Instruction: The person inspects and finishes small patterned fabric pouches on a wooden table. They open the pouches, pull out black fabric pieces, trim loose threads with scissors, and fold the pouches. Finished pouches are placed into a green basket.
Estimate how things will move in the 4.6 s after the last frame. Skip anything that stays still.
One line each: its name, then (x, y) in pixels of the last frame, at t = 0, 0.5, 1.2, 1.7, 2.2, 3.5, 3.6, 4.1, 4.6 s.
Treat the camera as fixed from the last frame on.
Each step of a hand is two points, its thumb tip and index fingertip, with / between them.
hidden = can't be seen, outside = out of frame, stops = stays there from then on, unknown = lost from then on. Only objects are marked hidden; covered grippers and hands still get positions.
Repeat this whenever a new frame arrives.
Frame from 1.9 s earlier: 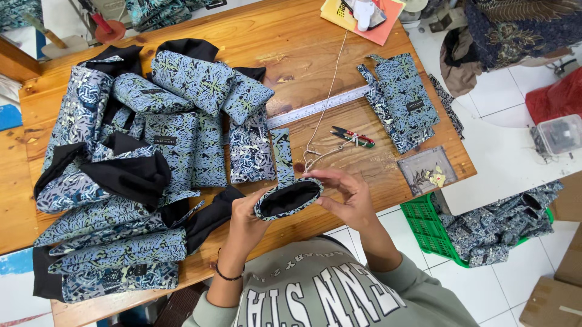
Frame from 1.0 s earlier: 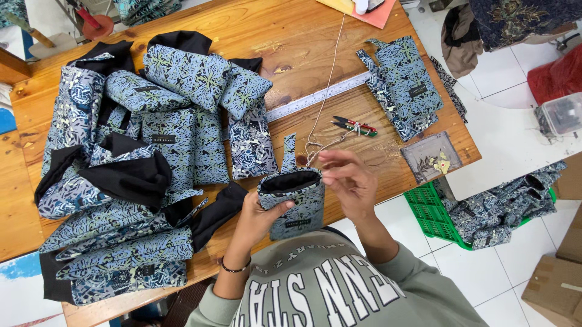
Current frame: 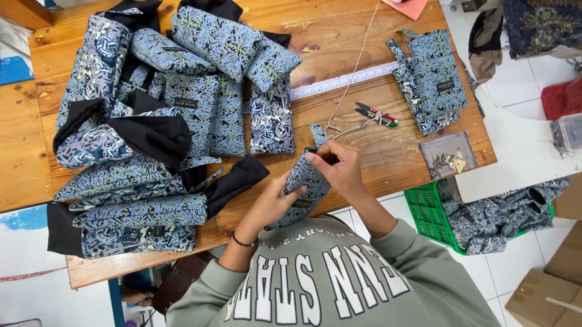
blue-green patterned pouch with strap: (303, 189) (314, 190) (323, 197) (333, 186) (357, 184) (371, 158) (376, 167) (364, 183) (351, 169)
left hand: (306, 190)/(308, 172) (322, 172)/(315, 139) (315, 142)/(306, 134) (337, 148)/(329, 132) (360, 151)/(353, 124) (371, 151)/(366, 133) (370, 167)/(368, 151) (358, 157)/(361, 149) (335, 132)/(342, 127)
right hand: (310, 156)/(321, 161) (324, 158)/(332, 164) (315, 171)/(319, 165) outside (536, 212)/(511, 198) (393, 180)/(389, 148) (420, 172)/(401, 143) (378, 150)/(381, 147) (366, 131)/(359, 126)

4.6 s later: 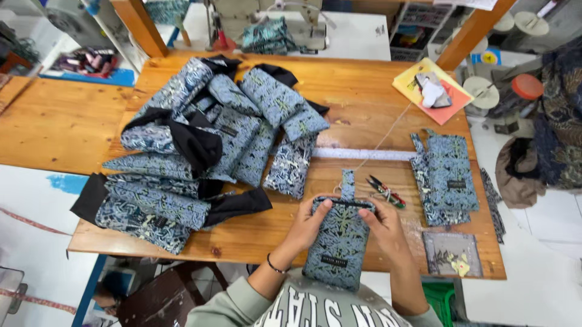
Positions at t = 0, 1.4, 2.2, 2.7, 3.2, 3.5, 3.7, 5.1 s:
blue-green patterned pouch with strap: (338, 243) (326, 194) (343, 203) (337, 239) (338, 248) (338, 247) (344, 251) (335, 251)
left hand: (330, 202)/(339, 200) (314, 196)/(319, 190) (332, 212)/(334, 199) (330, 215)/(333, 205) (331, 218)/(337, 217) (331, 211)/(337, 209) (332, 208)/(342, 199) (334, 219)/(329, 200)
right hand: (361, 211)/(358, 206) (337, 222)/(353, 193) (369, 219)/(370, 200) (348, 236)/(353, 217) (348, 221)/(353, 219) (345, 216)/(350, 211) (350, 207)/(355, 202) (343, 237)/(342, 224)

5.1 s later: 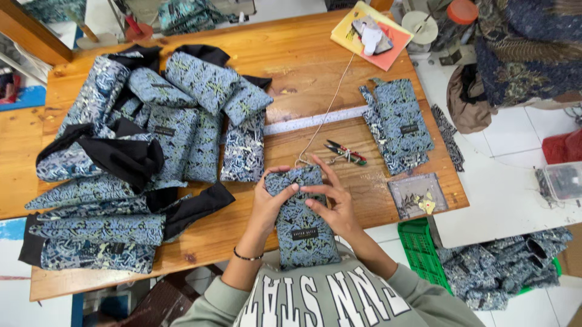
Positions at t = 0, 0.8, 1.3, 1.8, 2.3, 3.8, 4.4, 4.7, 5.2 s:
blue-green patterned pouch with strap: (303, 218) (305, 223) (312, 231) (312, 232) (312, 239) (301, 243) (310, 235) (316, 232) (335, 238)
left hand: (296, 188)/(288, 170) (303, 198)/(293, 178) (316, 209)/(300, 190) (293, 189)/(303, 185) (291, 192)/(299, 189) (297, 211)/(288, 192) (309, 208)/(302, 189) (317, 207)/(312, 188) (343, 219)/(340, 188)
right hand: (307, 203)/(304, 190) (312, 210)/(311, 199) (326, 192)/(321, 190) (322, 200)/(316, 191) (318, 214)/(307, 205) (324, 201)/(315, 195) (401, 210)/(427, 187) outside outside

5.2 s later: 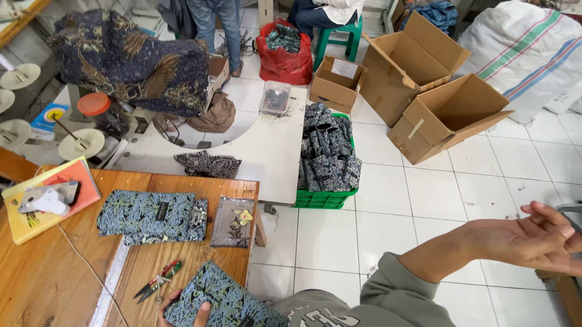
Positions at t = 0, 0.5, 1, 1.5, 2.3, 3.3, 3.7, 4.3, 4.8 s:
blue-green patterned pouch with strap: (223, 304) (214, 292) (218, 300) (202, 281) (164, 248) (152, 203) (155, 208) (132, 190) (95, 180)
stack of blue patterned pouches: (152, 217) (152, 217) (152, 217) (152, 217) (152, 217) (152, 217) (152, 217) (128, 204) (88, 219)
left hand: (205, 290)/(174, 281) (211, 283)/(176, 272) (208, 287)/(172, 277) (176, 274)/(141, 264) (138, 314)/(92, 325) (174, 288)/(166, 276) (157, 228)/(148, 224) (134, 197)/(102, 203) (89, 219)/(70, 238)
right hand: (563, 234)/outside (579, 226)/outside (278, 209)/(273, 193) (211, 254)/(199, 245) (186, 247)/(179, 230) (153, 194)/(162, 188) (154, 196)/(169, 180) (128, 183)/(127, 182) (98, 171)/(92, 170)

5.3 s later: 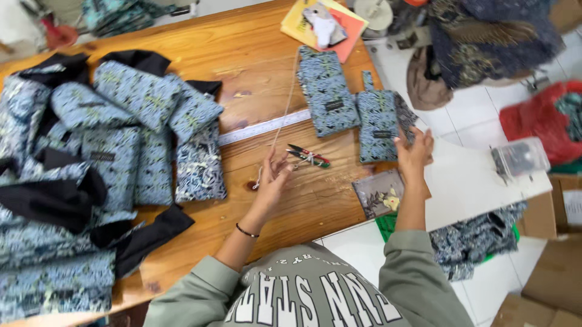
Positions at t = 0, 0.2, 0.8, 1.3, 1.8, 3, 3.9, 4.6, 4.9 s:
blue-green patterned pouch with strap: (379, 126) (375, 141) stops
navy-white patterned pouch with black lining: (200, 164) (200, 164) (203, 196) (227, 258) (208, 282) (206, 276) (224, 296) (253, 272) (256, 272)
left hand: (293, 160)/(277, 135) (257, 164)/(250, 145) (190, 230)/(190, 211) (228, 239)/(225, 218) (195, 253)/(201, 233) (186, 219)/(216, 204) (220, 260)/(223, 243) (246, 257)/(249, 252) (248, 252)/(251, 255)
right hand: (391, 127)/(409, 116) (320, 118)/(323, 103) (201, 179)/(221, 139) (228, 273)/(236, 240) (208, 269)/(223, 235) (214, 249)/(225, 222) (228, 258)/(243, 228) (261, 239)/(265, 210) (274, 236)/(273, 209)

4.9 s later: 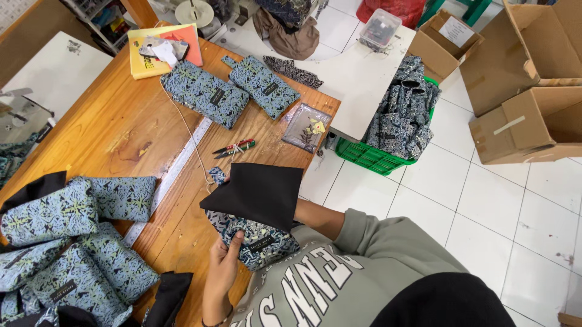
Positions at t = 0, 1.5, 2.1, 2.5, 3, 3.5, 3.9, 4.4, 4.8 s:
navy-white patterned pouch with black lining: (254, 233) (265, 230) (236, 231) (231, 226) (225, 242) (235, 242) (235, 245) (239, 249) (240, 249)
left hand: (241, 230)/(247, 232) (261, 212)/(258, 196) (230, 210)/(225, 193) (230, 212)/(227, 196) (220, 225)/(214, 207) (225, 229)/(214, 205) (225, 229)/(218, 211) (234, 223)/(225, 203) (234, 224)/(225, 206)
right hand: (241, 196)/(224, 180) (247, 164)/(238, 181) (250, 106)/(244, 111) (248, 102)/(251, 107) (235, 206)/(222, 209) (239, 223)/(224, 224) (246, 242)/(231, 224) (233, 236)/(239, 218) (233, 237)/(239, 219)

